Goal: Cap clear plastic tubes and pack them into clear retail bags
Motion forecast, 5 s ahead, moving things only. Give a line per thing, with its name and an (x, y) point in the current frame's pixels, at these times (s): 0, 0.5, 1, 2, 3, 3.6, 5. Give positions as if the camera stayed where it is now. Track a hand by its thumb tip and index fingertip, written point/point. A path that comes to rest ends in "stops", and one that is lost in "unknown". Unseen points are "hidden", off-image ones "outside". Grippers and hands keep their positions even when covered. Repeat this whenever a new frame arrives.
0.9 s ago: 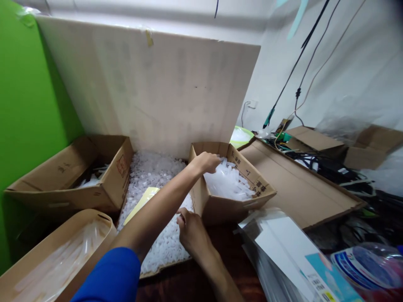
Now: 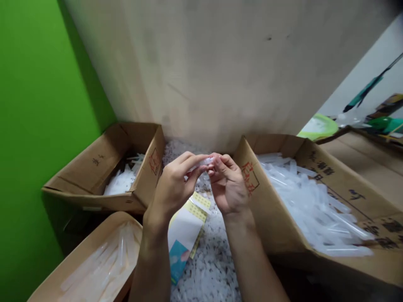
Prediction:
clear plastic tube: (200, 164) (194, 163) (176, 163) (198, 168) (202, 176) (194, 161) (188, 179)
left hand: (206, 167)/(213, 160) (205, 158)/(207, 151) (172, 151)/(177, 153) (212, 169)/(206, 163) (218, 179)/(221, 172) (202, 157)/(189, 136) (156, 157)/(158, 171)
right hand: (215, 158)/(218, 163) (209, 158)/(201, 170) (207, 200)/(203, 200) (211, 165)/(208, 159) (219, 157)/(212, 169) (210, 164)/(207, 171) (195, 179)/(193, 185)

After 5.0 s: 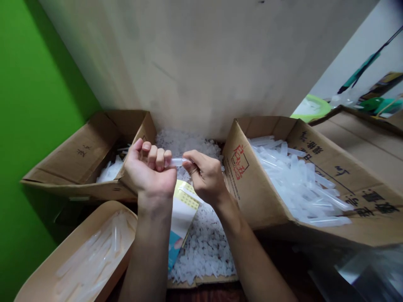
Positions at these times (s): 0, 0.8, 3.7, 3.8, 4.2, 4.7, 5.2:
clear retail bag with white and teal card: (181, 222) (184, 220) hidden hidden (143, 195) hidden (190, 132)
clear plastic tube: (176, 162) (207, 152) (95, 158) (135, 161) (167, 165) (183, 162) hidden
white adhesive backing strip: hidden hidden hidden (169, 65) (217, 126) (231, 113) (212, 96)
left hand: (141, 140)/(143, 154) (182, 198)/(177, 189) (93, 175)/(105, 145) (115, 193)/(119, 159) (174, 173)/(170, 161) (189, 172)/(182, 155) (192, 145)/(187, 125)
right hand: (183, 160)/(181, 168) (200, 157)/(202, 157) unknown

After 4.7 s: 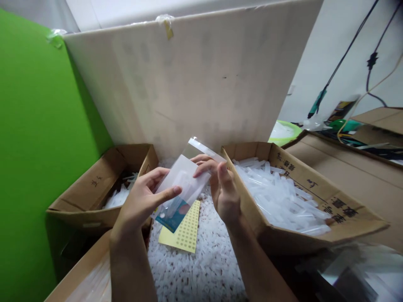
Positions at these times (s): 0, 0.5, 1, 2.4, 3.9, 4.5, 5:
clear retail bag with white and teal card: (183, 189) (184, 164) (194, 201) (193, 202) (219, 301) outside outside
white adhesive backing strip: (207, 150) (198, 138) (194, 163) (128, 189) hidden hidden hidden
left hand: (185, 190)/(180, 179) (187, 171)/(183, 156) (195, 176)/(200, 170) (119, 184)/(122, 182) outside outside outside
right hand: (222, 164)/(193, 179) (200, 159)/(195, 156) (199, 176)/(194, 172) (191, 173)/(185, 179) outside outside outside

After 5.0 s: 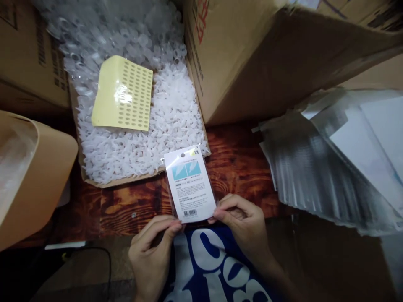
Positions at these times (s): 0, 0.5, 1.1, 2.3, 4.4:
left hand: (176, 221)/(181, 226) (177, 220)/(181, 227) (178, 218)/(180, 226) (175, 219)/(174, 209) (159, 132)/(166, 136)
right hand: (212, 211)/(217, 215) (212, 206)/(217, 213) (210, 195)/(216, 214) (208, 198)/(212, 206) outside

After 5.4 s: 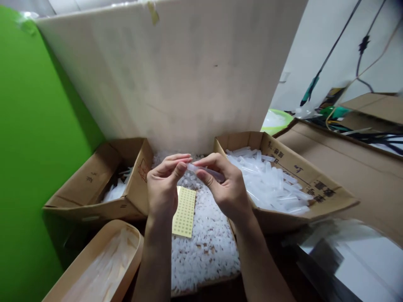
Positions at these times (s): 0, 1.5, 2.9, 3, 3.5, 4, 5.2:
clear plastic tube: (205, 172) (194, 167) (199, 164) (200, 163) (201, 164) (191, 168) (187, 168)
small white nozzle tip: hidden (185, 162) (193, 157) (193, 157) (192, 162) (181, 169) (175, 168)
small clear tube cap: hidden hidden hidden hidden (186, 178) (175, 170) (173, 168)
left hand: (187, 163)/(186, 163) (180, 156)/(181, 160) (200, 191)/(204, 196) (200, 191)/(204, 195) (188, 179)/(191, 178) (176, 167)/(178, 165) (182, 169)/(181, 170)
right hand: (195, 168)/(195, 168) (187, 163)/(190, 165) (196, 163)/(198, 159) (197, 163)/(198, 159) (199, 164)/(194, 161) (189, 168)/(188, 164) (189, 162)/(190, 167)

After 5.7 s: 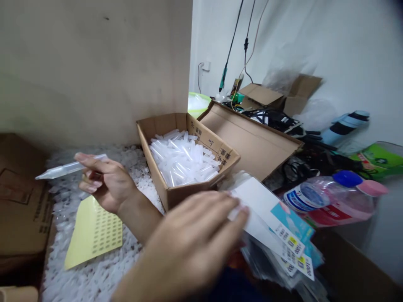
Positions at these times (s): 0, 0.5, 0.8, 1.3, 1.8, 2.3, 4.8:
clear plastic tube: (77, 165) (81, 164) (82, 167) (82, 170) (94, 157) (106, 145) hidden
small white nozzle tip: (49, 172) (52, 175) (54, 179) (59, 181) (73, 166) (86, 154) hidden
small clear tube cap: (45, 173) (49, 176) (50, 180) (55, 183) (70, 168) (83, 156) hidden
clear retail bag with white and teal card: (269, 216) (276, 214) (272, 220) (265, 221) (78, 182) (31, 203) hidden
left hand: (214, 221)/(231, 201) (283, 252)/(277, 213) (275, 247)/(283, 233) (272, 251)/(273, 247) (74, 170)/(81, 165) (27, 184)/(33, 166) unknown

